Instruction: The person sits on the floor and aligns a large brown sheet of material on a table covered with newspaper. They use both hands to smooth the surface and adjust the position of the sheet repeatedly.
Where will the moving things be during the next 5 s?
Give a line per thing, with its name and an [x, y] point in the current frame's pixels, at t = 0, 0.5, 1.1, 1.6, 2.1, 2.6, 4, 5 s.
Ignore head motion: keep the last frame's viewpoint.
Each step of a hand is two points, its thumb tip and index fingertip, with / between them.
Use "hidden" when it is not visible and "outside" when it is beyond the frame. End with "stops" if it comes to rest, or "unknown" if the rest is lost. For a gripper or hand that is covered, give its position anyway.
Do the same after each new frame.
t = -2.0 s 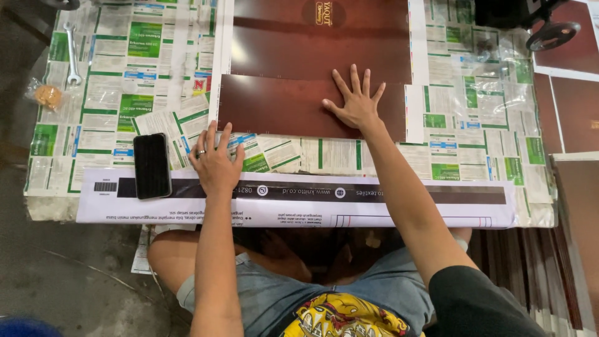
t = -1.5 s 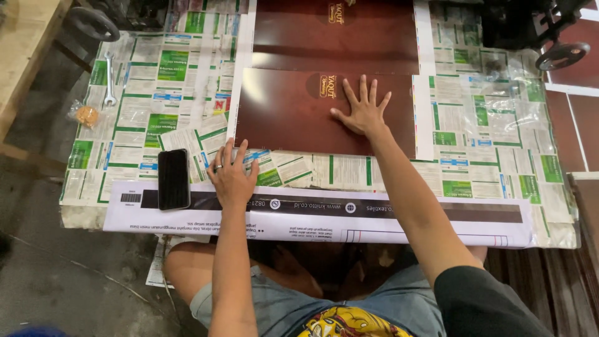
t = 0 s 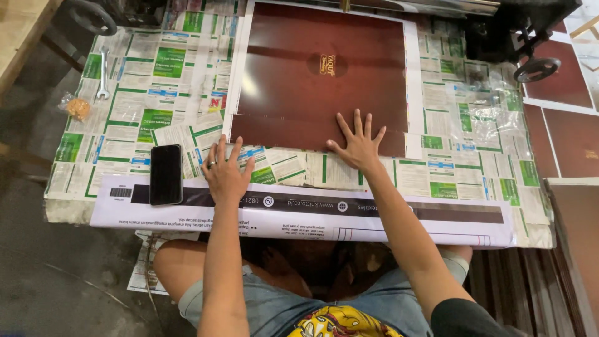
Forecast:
glossy brown printed sheet: [325, 66] [321, 49] [331, 21] [331, 21] [331, 21] hidden hidden hidden
glossy brown printed sheet: [316, 136] [317, 125] [316, 110] [322, 100] [335, 82] [327, 86] [328, 32] hidden
glossy brown printed sheet: hidden hidden hidden hidden [312, 135] [319, 149] [321, 110] [339, 80]
left hand: [251, 160]/[240, 140] [253, 162]/[240, 142] [251, 158]/[238, 138] [252, 159]/[230, 136] [246, 159]/[241, 141] [249, 160]/[244, 145] [250, 164]/[239, 151] [259, 161]/[252, 142]
right hand: [326, 143]/[339, 115] [327, 125]/[339, 96] [325, 104]/[339, 76] [322, 162]/[326, 126] [348, 114]/[349, 102] [329, 162]/[340, 136] [323, 138]/[337, 108] [353, 145]/[344, 129]

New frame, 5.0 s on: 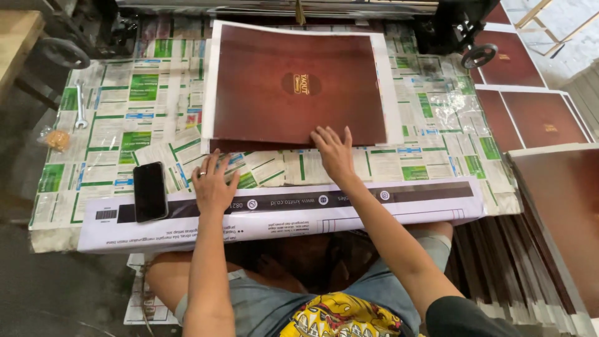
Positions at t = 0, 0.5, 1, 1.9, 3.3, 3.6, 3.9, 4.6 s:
glossy brown printed sheet: [299, 86] [296, 83] [291, 62] [294, 40] hidden hidden hidden hidden
glossy brown printed sheet: [271, 147] [295, 144] [292, 132] [294, 112] [290, 69] [289, 64] [290, 62] [289, 48]
glossy brown printed sheet: hidden hidden hidden hidden [289, 135] [288, 126] [290, 123] [288, 106]
left hand: [237, 172]/[229, 155] [238, 176]/[231, 156] [239, 178]/[233, 158] [230, 167]/[208, 150] [245, 174]/[232, 153] [245, 172]/[232, 152] [246, 174]/[233, 153] [227, 164]/[207, 155]
right hand: [324, 145]/[314, 131] [308, 148]/[316, 125] [303, 124]/[312, 100] [314, 177]/[315, 132] [309, 132]/[316, 109] [307, 124]/[315, 100] [305, 117]/[314, 93] [310, 163]/[309, 133]

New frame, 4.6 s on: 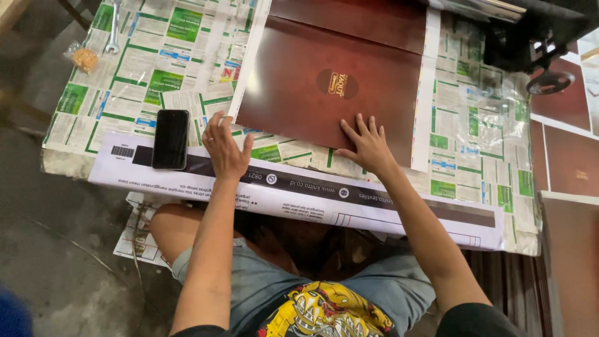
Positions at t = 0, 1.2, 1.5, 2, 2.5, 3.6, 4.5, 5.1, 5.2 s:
glossy brown printed sheet: [333, 89] [349, 54] [348, 43] [351, 22] [351, 22] hidden hidden hidden hidden
glossy brown printed sheet: hidden [329, 133] [332, 121] [333, 103] [340, 96] [349, 72] [359, 23] [363, 9] [363, 9]
glossy brown printed sheet: hidden hidden hidden hidden hidden [336, 145] [338, 119] [349, 99] [349, 98]
left hand: [251, 133]/[233, 118] [260, 143]/[253, 122] [260, 143]/[253, 123] [268, 147]/[252, 122] [273, 146]/[250, 119] [271, 142]/[259, 126] [269, 148]/[261, 125] [271, 150]/[255, 124] [269, 148]/[254, 123]
right hand: [336, 153]/[343, 121] [340, 135]/[357, 107] [339, 120]/[356, 92] [339, 101]/[356, 73] [337, 167]/[344, 123] [350, 149]/[356, 127] [341, 99]/[358, 76] [324, 163]/[331, 120] [328, 173]/[332, 128]

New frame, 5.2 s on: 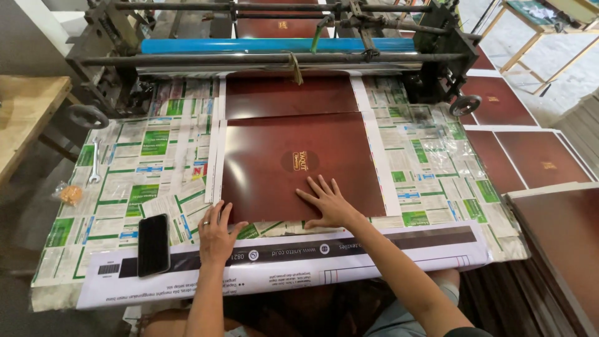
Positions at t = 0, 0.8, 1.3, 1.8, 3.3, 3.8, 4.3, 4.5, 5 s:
glossy brown printed sheet: [299, 165] [294, 146] [295, 127] [291, 116] [293, 92] hidden hidden hidden hidden
glossy brown printed sheet: hidden hidden [287, 187] [288, 179] [286, 158] [290, 133] [290, 139] [291, 132] [296, 112]
glossy brown printed sheet: hidden hidden hidden hidden hidden [267, 181] [288, 188] [297, 190] [293, 179]
left hand: [247, 225]/[229, 206] [241, 220]/[227, 205] [243, 221]/[229, 203] [243, 221]/[230, 203] [217, 214]/[200, 203] [231, 214]/[223, 198] [231, 217]/[222, 201] stops
right hand: [306, 233]/[298, 191] [309, 207]/[311, 183] [307, 184]/[314, 161] [303, 173]/[311, 149] [311, 209]/[309, 187] [323, 176]/[323, 164] [312, 208]/[319, 183] [309, 195]/[318, 170] [305, 173]/[316, 148]

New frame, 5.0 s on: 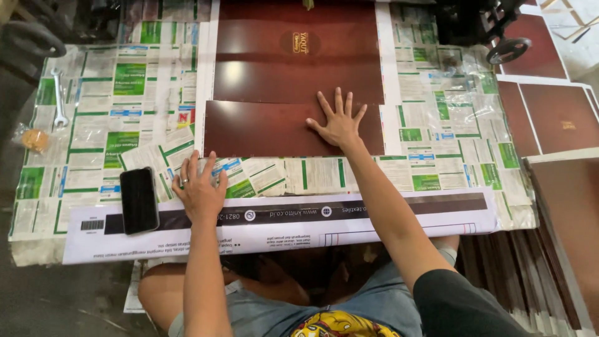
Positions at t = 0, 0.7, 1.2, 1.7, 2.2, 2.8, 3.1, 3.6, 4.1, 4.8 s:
glossy brown printed sheet: [299, 47] [304, 27] [304, 27] hidden hidden hidden hidden hidden hidden hidden
glossy brown printed sheet: [292, 129] [295, 111] [304, 89] [305, 83] [304, 62] [301, 31] [306, 21] [306, 21] hidden hidden
glossy brown printed sheet: hidden hidden [281, 138] [289, 137] [296, 135] [296, 118] [299, 101] [307, 91] [301, 82] [293, 54]
glossy brown printed sheet: hidden hidden hidden hidden hidden hidden hidden hidden [301, 147] [294, 131]
left hand: [223, 173]/[215, 156] [223, 174]/[201, 155] [218, 167]/[187, 146] [233, 168]/[223, 150] [233, 171]/[224, 153] [234, 170]/[225, 151] [234, 169]/[222, 150] [230, 163]/[192, 143] [233, 166]/[216, 147] [232, 170]/[216, 150]
right hand: [306, 123]/[321, 93] [304, 174]/[305, 130] [335, 121]/[329, 117] [319, 150]/[325, 121] [311, 136]/[322, 107] [305, 105]/[319, 77] [299, 141]/[309, 104] [321, 142]/[316, 125] [315, 153]/[322, 130] [304, 132]/[315, 103]

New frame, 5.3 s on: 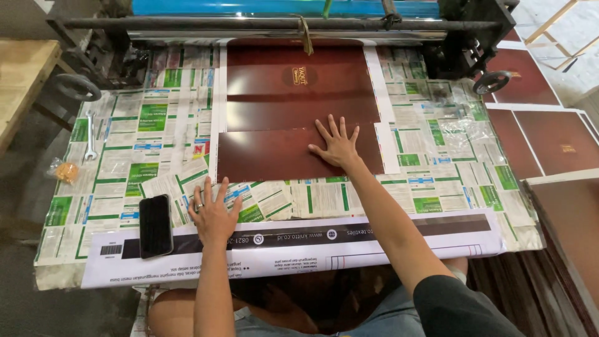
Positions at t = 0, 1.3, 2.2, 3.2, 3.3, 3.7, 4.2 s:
glossy brown printed sheet: [299, 80] [295, 55] hidden hidden hidden hidden hidden
glossy brown printed sheet: [299, 153] [304, 126] [296, 96] [304, 73] [304, 73] [304, 73] hidden
glossy brown printed sheet: hidden [286, 184] [307, 165] [304, 139] [305, 139] [307, 119] [306, 126]
glossy brown printed sheet: hidden hidden hidden hidden hidden [296, 170] [305, 188]
left hand: [240, 199]/[225, 180] [243, 200]/[234, 181] [248, 204]/[237, 184] [247, 202]/[227, 179] [247, 201]/[225, 178] [223, 193]/[198, 176] [242, 197]/[230, 186]
right hand: [308, 148]/[318, 121] [327, 167]/[321, 156] [308, 161]/[321, 134] [313, 203]/[312, 162] [313, 200]/[312, 164] [330, 157]/[325, 155] [315, 192]/[323, 167]

